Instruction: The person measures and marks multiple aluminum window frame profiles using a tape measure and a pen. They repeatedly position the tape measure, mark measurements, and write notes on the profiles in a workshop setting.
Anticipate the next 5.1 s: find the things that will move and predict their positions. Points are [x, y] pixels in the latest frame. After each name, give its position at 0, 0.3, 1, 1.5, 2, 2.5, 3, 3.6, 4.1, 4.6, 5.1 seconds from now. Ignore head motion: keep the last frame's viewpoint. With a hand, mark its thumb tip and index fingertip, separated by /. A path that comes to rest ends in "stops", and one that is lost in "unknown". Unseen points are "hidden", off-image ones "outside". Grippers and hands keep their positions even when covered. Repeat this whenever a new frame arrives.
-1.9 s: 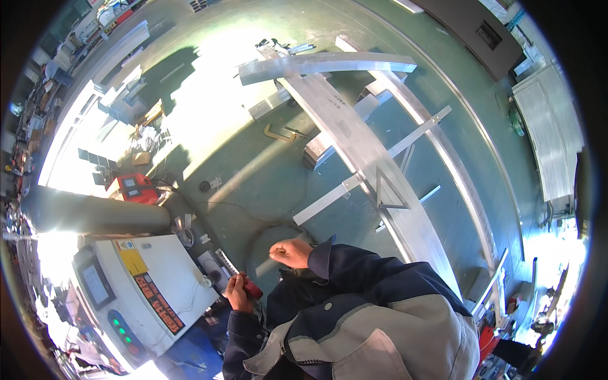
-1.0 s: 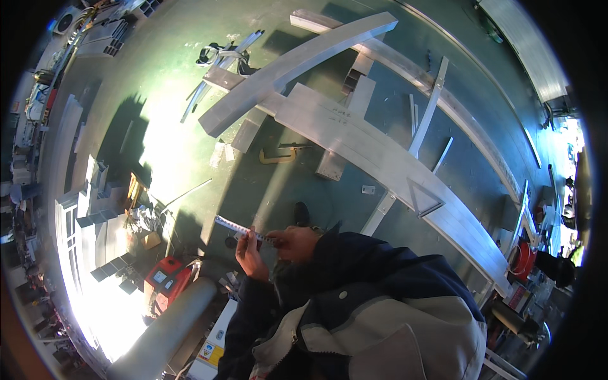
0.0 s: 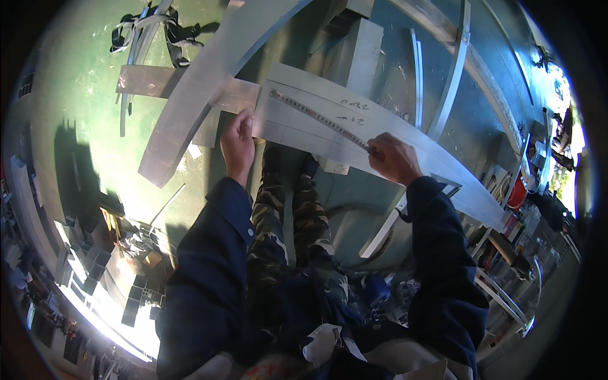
red tape measure: [328, 123] [315, 109] [314, 108] stops
left hand: [248, 118]/[249, 110] [258, 95]/[256, 85] [260, 87]/[256, 88] [256, 90]/[253, 90] [258, 92]/[254, 91] [257, 91]/[253, 91] [258, 91]/[254, 91] [247, 92]/[251, 88] [253, 95]/[250, 88] [253, 95]/[252, 89] [259, 89]/[255, 85]
right hand: [375, 155]/[372, 148] [368, 135]/[364, 129] [369, 137]/[364, 125] stops

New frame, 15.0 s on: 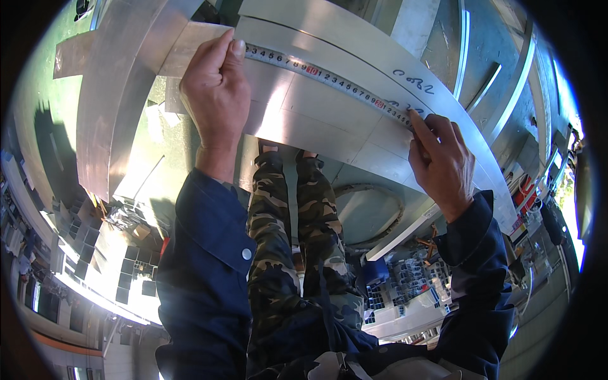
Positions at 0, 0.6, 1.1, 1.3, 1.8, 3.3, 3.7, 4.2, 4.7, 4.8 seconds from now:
left hand: [239, 42]/[236, 32] [238, 42]/[235, 30] [238, 43]/[235, 32] [237, 43]/[236, 32] [240, 40]/[238, 36] [240, 31]/[243, 35] [238, 34]/[240, 35] [238, 34]/[238, 33] [233, 31]/[238, 33] [232, 31]/[236, 33]

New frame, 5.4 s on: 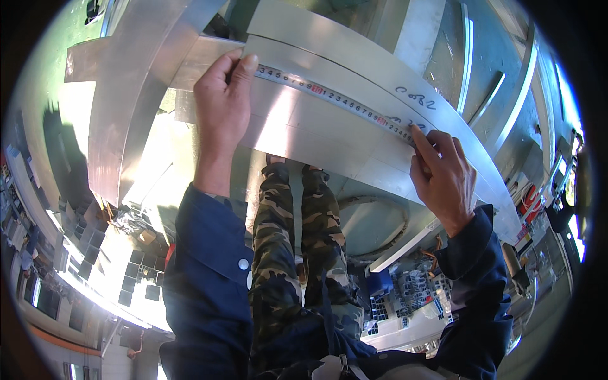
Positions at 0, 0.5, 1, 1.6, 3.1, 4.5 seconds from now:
red tape measure: [334, 97] [332, 98] [334, 97] [364, 66] [335, 80] [331, 95]
left hand: [252, 55]/[252, 53] [239, 69]/[238, 52] [240, 65]/[240, 55] [229, 61]/[241, 53] [234, 67]/[244, 65] [237, 61]/[233, 55]

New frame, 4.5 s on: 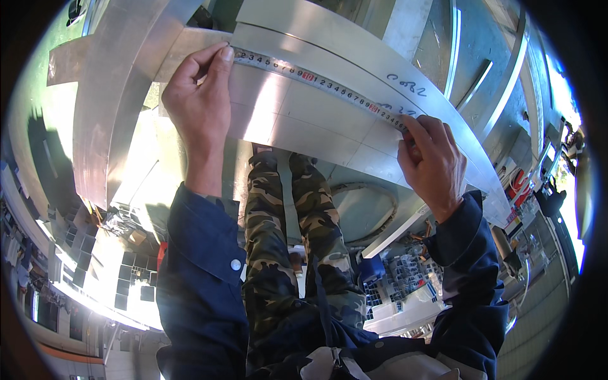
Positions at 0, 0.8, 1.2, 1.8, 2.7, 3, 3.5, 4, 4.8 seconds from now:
red tape measure: [323, 83] [323, 86] [321, 161] [371, 252] [412, 264] [441, 269] [452, 253] [467, 263] [497, 215]
left hand: [227, 50]/[223, 44] [219, 52]/[215, 46] [262, 161]/[266, 153] [345, 259]/[345, 254] [402, 271]/[396, 273] [431, 275]/[427, 275] [445, 259]/[442, 258] [461, 262]/[460, 259] [496, 213]/[495, 212]
right hand: [409, 141]/[407, 122] [400, 144]/[400, 125] [350, 235]/[356, 218] [343, 303]/[352, 284] [393, 307]/[395, 301] [421, 302]/[422, 297] [452, 281]/[453, 277] [472, 267]/[473, 264] [500, 218]/[499, 215]

